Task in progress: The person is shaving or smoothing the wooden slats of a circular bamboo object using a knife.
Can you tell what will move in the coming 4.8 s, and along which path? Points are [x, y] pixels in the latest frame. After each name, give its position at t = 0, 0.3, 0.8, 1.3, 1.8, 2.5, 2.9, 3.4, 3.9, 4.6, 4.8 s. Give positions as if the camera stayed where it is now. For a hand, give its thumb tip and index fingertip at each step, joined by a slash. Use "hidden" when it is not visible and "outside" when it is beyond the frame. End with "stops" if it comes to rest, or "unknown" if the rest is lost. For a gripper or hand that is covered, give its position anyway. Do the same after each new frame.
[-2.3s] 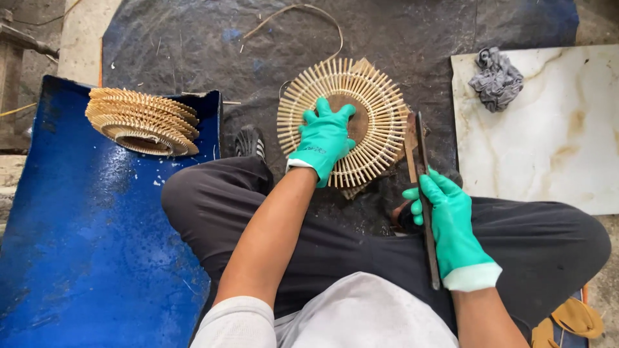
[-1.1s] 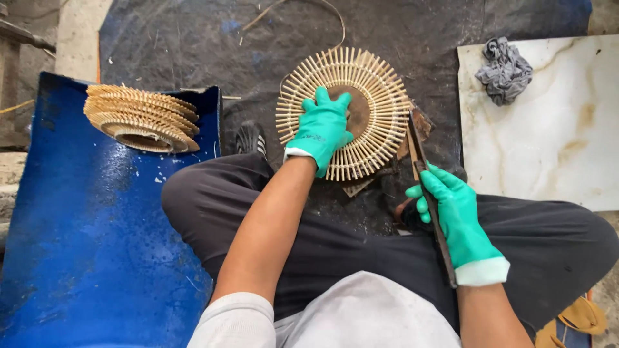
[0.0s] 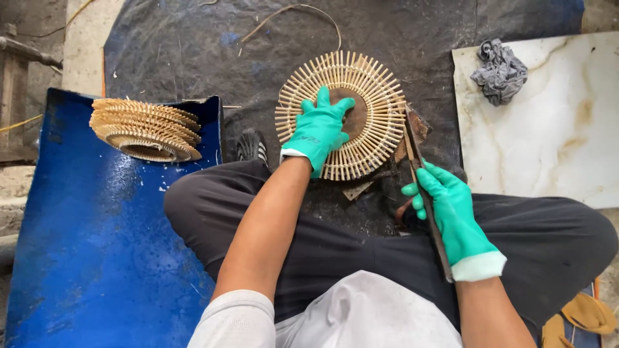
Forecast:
left hand: [341, 141]/[351, 104] [345, 135]/[344, 96] [345, 135]/[335, 90] [355, 133]/[334, 98] [351, 137]/[339, 93] [351, 135]/[348, 98] [347, 138]/[353, 96] [336, 134]/[359, 104] [342, 138]/[363, 110] [339, 137]/[362, 114] [347, 140]/[356, 109]
right hand: [420, 172]/[415, 164] [423, 180]/[417, 171] [419, 181]/[414, 173] [415, 173]/[411, 168] [427, 172]/[425, 165] [422, 171]/[419, 163] [428, 171]/[426, 163] [425, 174]/[422, 167] [434, 171]/[432, 162] [430, 173]/[428, 164] [425, 173]/[423, 167]

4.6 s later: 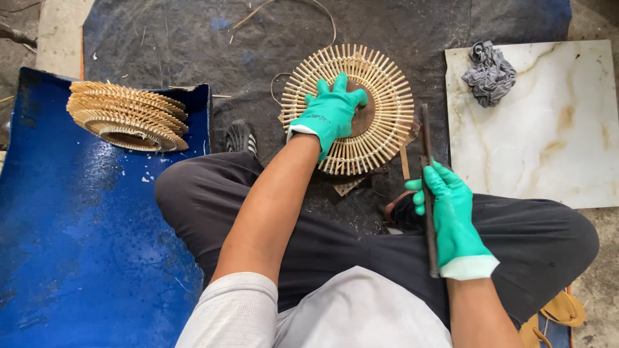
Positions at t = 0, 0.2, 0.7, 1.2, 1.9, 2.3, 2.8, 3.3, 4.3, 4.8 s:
long dark metal knife: [429, 190] [424, 193] [416, 193] [413, 199] [411, 199] [415, 201] [423, 202] [424, 200] [425, 201] [511, 116]
slatted bamboo ring: [347, 109] [345, 107] [337, 106] [334, 109] [340, 108] [342, 113] [349, 116] [348, 115] [348, 123] [356, 123]
round wooden turntable with square peg: [349, 108] [346, 106] [337, 105] [333, 107] [341, 105] [343, 109] [350, 113] [349, 113] [350, 126] [350, 126]
left hand: [338, 129]/[362, 107] [346, 133]/[356, 101] [341, 125]/[329, 88] [348, 120]/[318, 85] [351, 123]/[324, 92] [352, 129]/[335, 89] [358, 136]/[354, 94] [344, 140]/[332, 103] [323, 138]/[328, 115] [304, 127]/[306, 124]
right hand: [427, 170]/[424, 162] [422, 170]/[419, 164] [411, 172]/[407, 166] [408, 176]/[406, 168] [416, 175]/[412, 167] [418, 176]/[414, 167] [423, 179]/[418, 173] [425, 177]/[418, 171] [427, 175]/[422, 168] [463, 127]/[469, 103]

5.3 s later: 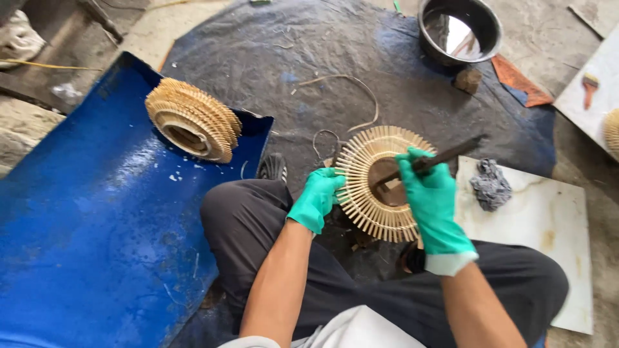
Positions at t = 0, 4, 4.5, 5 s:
long dark metal knife: [427, 162] hidden hidden [531, 275]
slatted bamboo ring: [389, 184] hidden outside outside
slatted bamboo ring: hidden [187, 159] [448, 188] [507, 204]
left hand: [344, 175]/[348, 169] [155, 204]/[151, 193] [371, 215]/[371, 194] [432, 236]/[431, 223]

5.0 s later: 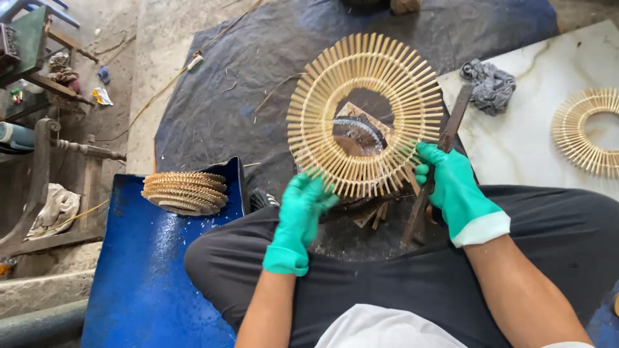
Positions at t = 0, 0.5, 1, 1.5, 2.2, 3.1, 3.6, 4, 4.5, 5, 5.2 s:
long dark metal knife: [437, 162] [434, 168] [440, 164] [442, 211] [417, 247] [399, 220] [406, 229] [407, 227] [417, 252] [408, 221] [420, 255]
slatted bamboo ring: [365, 116] [365, 120] [363, 128] [331, 115] [340, 118] [337, 111] [345, 110] [339, 120] [341, 113] [336, 112] [342, 114]
left hand: [313, 180]/[313, 169] [327, 186]/[321, 179] [308, 178]/[302, 162] [298, 163]/[291, 152] [302, 164]/[295, 151] [303, 166]/[294, 152] [303, 165]/[293, 150] [305, 168]/[294, 154] [302, 166]/[291, 150] stops
right hand: [420, 148]/[420, 149] [420, 149]/[419, 151] [422, 150]/[422, 150] [446, 155]/[445, 138] [373, 207]/[362, 192] [380, 199]/[370, 180] [380, 206]/[369, 187] [382, 198]/[369, 179] [382, 208]/[371, 188] [386, 197]/[376, 175] [377, 214]/[367, 195]

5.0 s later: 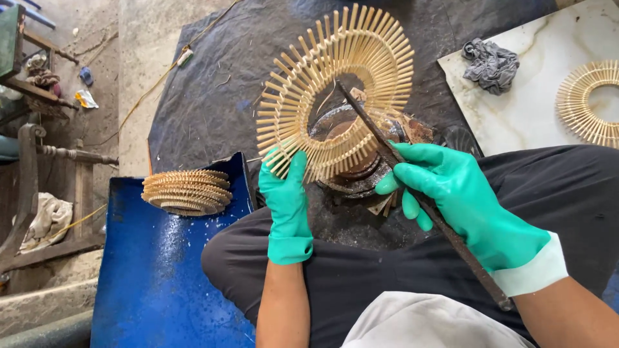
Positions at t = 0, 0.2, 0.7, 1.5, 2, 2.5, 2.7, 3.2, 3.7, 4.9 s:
long dark metal knife: [423, 196] [438, 229] [427, 203] [432, 212] [418, 222] [431, 210] [433, 208] [432, 222] [428, 218] [433, 226]
slatted bamboo ring: [336, 97] [342, 98] [336, 100] [358, 98] [343, 95] [358, 97] [347, 105] [352, 104] [345, 100] [354, 103]
left hand: [300, 157]/[289, 145] [300, 154]/[289, 142] [302, 157]/[289, 143] [307, 157]/[296, 141] [301, 155]/[289, 142] [312, 159]/[299, 142] [304, 157]/[293, 143] stops
right hand: [399, 173]/[384, 154] [390, 192]/[377, 176] [400, 173]/[384, 158] [395, 189]/[377, 173] [393, 179]/[380, 163] [394, 177]/[379, 169] [398, 176]/[381, 161] [391, 191]/[377, 175] [397, 177]/[384, 162] [393, 181]/[376, 164]

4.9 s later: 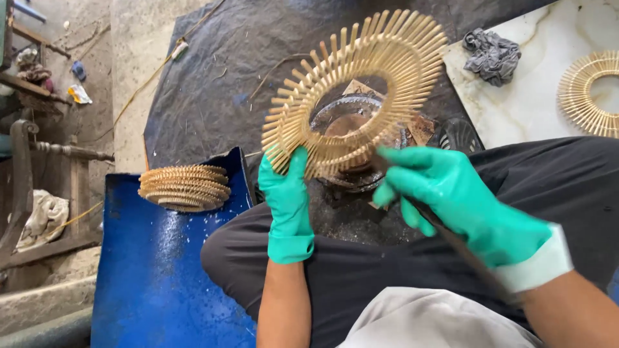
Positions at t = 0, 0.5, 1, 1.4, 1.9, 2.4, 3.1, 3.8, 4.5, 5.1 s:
long dark metal knife: [435, 220] [430, 207] [442, 226] [435, 216] [429, 219] [442, 223] [426, 123] [405, 107] [410, 114] [404, 121]
slatted bamboo ring: [354, 95] [358, 104] [351, 94] [362, 101] [351, 97] [346, 108] [355, 135] [345, 129] [350, 131] [352, 134]
left hand: [300, 153]/[289, 140] [302, 154]/[291, 139] [300, 152]/[288, 137] [304, 154]/[292, 138] [300, 154]/[287, 141] [296, 157]/[284, 146] [340, 185]/[325, 153] [313, 156]/[301, 153] [366, 154]/[366, 116] [372, 147]/[367, 114]
right hand: [395, 175]/[377, 158] [396, 178]/[383, 166] [399, 172]/[384, 157] [394, 184]/[377, 172] [399, 176]/[385, 163] [403, 187]/[387, 172] [401, 123]/[404, 128] [387, 115]/[393, 120] [388, 120]/[404, 117] [388, 124]/[405, 117]

